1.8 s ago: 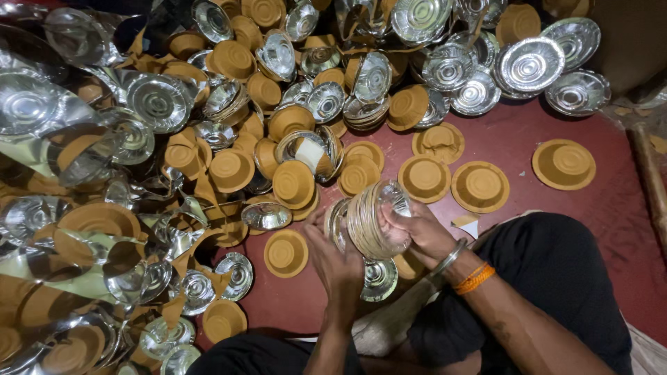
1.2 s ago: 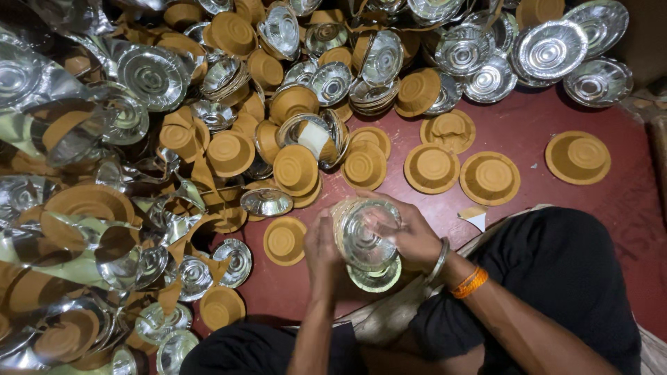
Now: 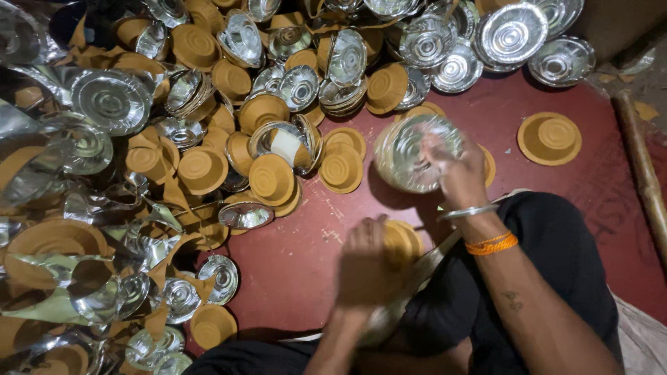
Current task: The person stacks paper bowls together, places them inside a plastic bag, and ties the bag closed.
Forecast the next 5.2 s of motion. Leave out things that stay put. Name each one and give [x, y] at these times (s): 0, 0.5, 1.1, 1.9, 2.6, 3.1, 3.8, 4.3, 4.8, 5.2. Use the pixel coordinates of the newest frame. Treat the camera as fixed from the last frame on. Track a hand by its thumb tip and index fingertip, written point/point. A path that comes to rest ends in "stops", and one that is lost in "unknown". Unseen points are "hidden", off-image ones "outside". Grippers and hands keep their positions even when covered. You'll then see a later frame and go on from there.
stack of foil-lined paper bowls: [419, 152] [450, 126] [460, 111] [548, 80] [540, 79] [592, 78] outside [653, 85] [406, 149] [318, 238]
brown paper bowl: [396, 242] [355, 181] [390, 133] [458, 144] [454, 129] [466, 124] [525, 141] [437, 176] [343, 213] hidden
left hand: [417, 248]/[387, 214] [370, 190]/[339, 164] [395, 160]/[373, 114] [450, 172]/[446, 123] [448, 159]/[433, 107] [460, 150]/[448, 106] [508, 167]/[521, 122] [551, 161]/[555, 139] [307, 195]/[325, 175] [276, 250]/[297, 190]
right hand: [428, 143]/[434, 127] [464, 123]/[465, 108] [478, 103]/[483, 91] [579, 73]/[572, 56] [570, 72]/[567, 54] [632, 70]/[621, 56] outside outside [431, 149]/[410, 126] [330, 237]/[312, 217]

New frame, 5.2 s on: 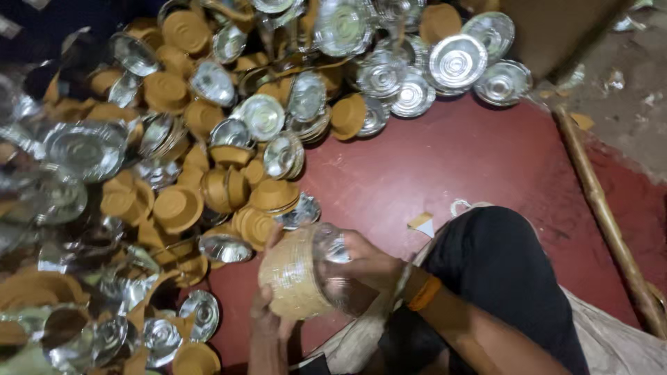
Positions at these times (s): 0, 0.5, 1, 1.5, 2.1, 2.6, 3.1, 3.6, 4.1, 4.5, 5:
stack of foil-lined paper bowls: [306, 271] [325, 266] [328, 256] [341, 262] [361, 262] [337, 255] [307, 246] [290, 247] [286, 246] stops
left hand: [268, 289]/[281, 227] [304, 254]/[296, 237] [310, 251]/[292, 236] [327, 254]/[309, 247] [339, 262]/[322, 246] [318, 249]/[305, 234] [317, 271]/[282, 230] [300, 267]/[260, 234] [285, 260]/[245, 238] [286, 261]/[240, 239] [281, 265]/[235, 241]
right hand: [317, 269]/[299, 251] [327, 261]/[324, 232] [372, 222]/[368, 209] [383, 230]/[380, 196] [353, 252]/[338, 232] [397, 181]/[406, 166] [331, 223]/[323, 207] [330, 249]/[312, 247] [344, 254]/[306, 242] [323, 253]/[310, 246] [335, 251]/[312, 241]

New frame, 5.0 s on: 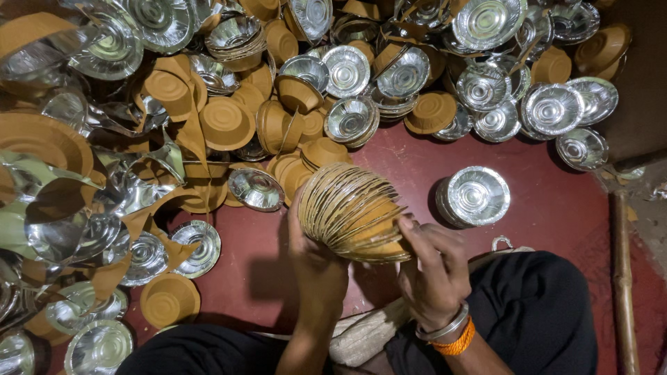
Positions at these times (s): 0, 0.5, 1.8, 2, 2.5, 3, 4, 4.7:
stack of foil-lined paper bowls: [352, 214] [351, 215] [353, 228] [323, 253] [320, 257] [291, 239] stops
bunch of white plastic bags: hidden hidden hidden hidden outside [473, 334] [416, 275] [408, 254]
left hand: [356, 230]/[313, 182] [353, 225]/[311, 183] [384, 256]/[349, 194] [418, 258]/[387, 205] [414, 260]/[406, 235] [430, 290]/[440, 293] [388, 254]/[383, 254] [386, 244]/[392, 243]
right hand: [414, 242]/[406, 223] [400, 246]/[406, 233] [401, 260]/[404, 240] [409, 269]/[401, 249] outside [481, 329]/[475, 315] [417, 244]/[409, 243] [420, 246]/[413, 246]

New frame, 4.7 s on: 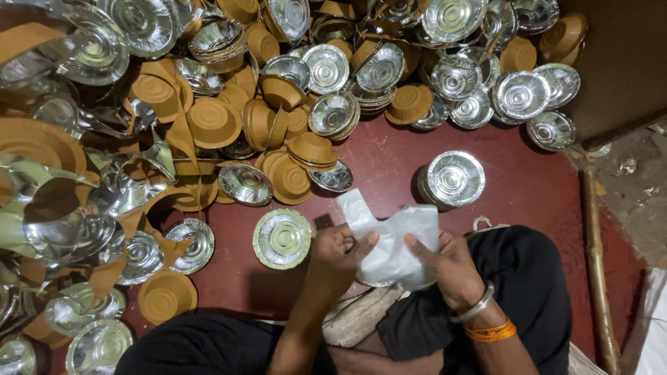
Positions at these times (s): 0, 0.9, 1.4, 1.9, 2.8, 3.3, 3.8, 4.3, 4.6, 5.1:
short stack of paper bowls: [375, 279] [375, 279] [375, 279] [375, 279] [375, 279] [375, 279] [365, 260] [364, 220] [391, 277] [385, 264]
bunch of white plastic bags: [394, 246] [410, 250] [477, 235] [586, 288] [611, 309] stops
thin clear plastic bag: hidden hidden [380, 242] [375, 241] [408, 248] [374, 239] [369, 252] [363, 228] [393, 268] [388, 260]
left hand: [373, 238]/[380, 237] [380, 242]/[377, 250] [357, 236]/[344, 238] [357, 226]/[378, 238] [375, 233]/[373, 246] [365, 233]/[372, 237] [346, 222]/[348, 235] [351, 216]/[346, 216] [393, 234]/[389, 233] [377, 225]/[369, 234]
right hand: [407, 238]/[400, 238] [430, 225]/[418, 222] [531, 214]/[511, 205] [571, 280]/[586, 251] [443, 201]/[419, 209] [386, 260]/[384, 209] [412, 232]/[405, 221] [394, 244]/[389, 234] [396, 221]/[391, 218] [393, 240]/[385, 229]

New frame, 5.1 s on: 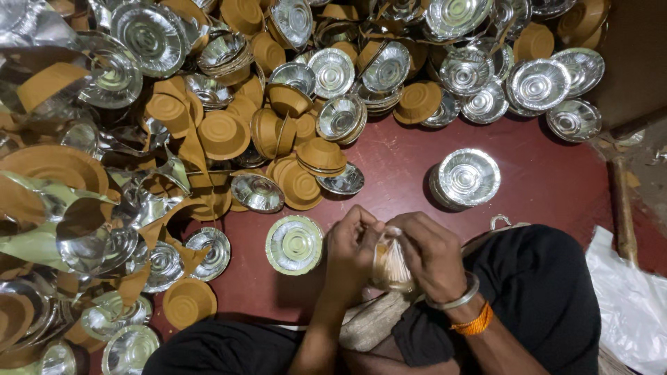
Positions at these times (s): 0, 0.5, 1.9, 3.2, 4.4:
stack of foil-lined paper bowls: [294, 245] [294, 245] hidden [378, 214] [360, 216]
short stack of paper bowls: [394, 262] [390, 265] [480, 276] hidden hidden
thin clear plastic bag: [394, 258] [388, 260] [481, 272] hidden hidden
left hand: [381, 224]/[374, 234] [386, 234]/[381, 237] [423, 247]/[413, 237] [382, 236]/[353, 189] [362, 225]/[325, 185]
right hand: [398, 239]/[390, 228] [395, 256]/[380, 240] [537, 292]/[547, 259] [416, 224]/[426, 221] [403, 231]/[398, 218]

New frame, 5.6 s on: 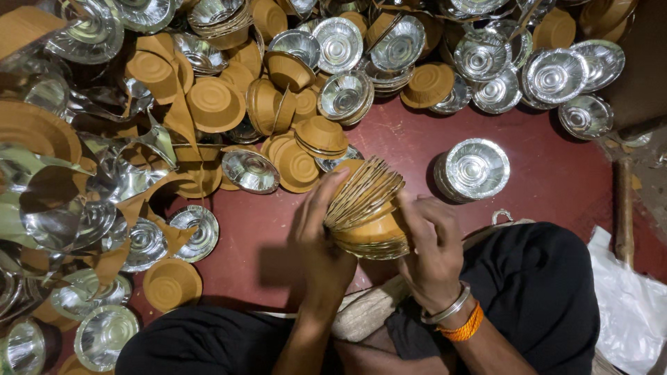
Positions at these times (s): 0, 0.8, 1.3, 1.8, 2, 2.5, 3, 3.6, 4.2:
stack of foil-lined paper bowls: [365, 206] [318, 211] [297, 220] stops
bunch of white plastic bags: [627, 304] outside [575, 303] [464, 280] [459, 277] [447, 273] [662, 307] outside outside
thin clear plastic bag: hidden hidden hidden hidden hidden hidden [427, 232] [391, 229] [380, 245]
left hand: [358, 212]/[340, 169] [339, 217]/[318, 194] [469, 284]/[476, 275] [431, 235]/[437, 235] [440, 242]/[426, 235] [413, 221]/[422, 226] [379, 206]/[382, 230] [381, 210]/[385, 202] [386, 217]/[378, 212]
right hand: [398, 228]/[407, 199] [643, 298]/outside [542, 325]/[545, 300] [442, 259]/[459, 260] [449, 249]/[452, 252] [426, 277]/[440, 227] outside [401, 210]/[401, 191] [389, 231]/[390, 217]

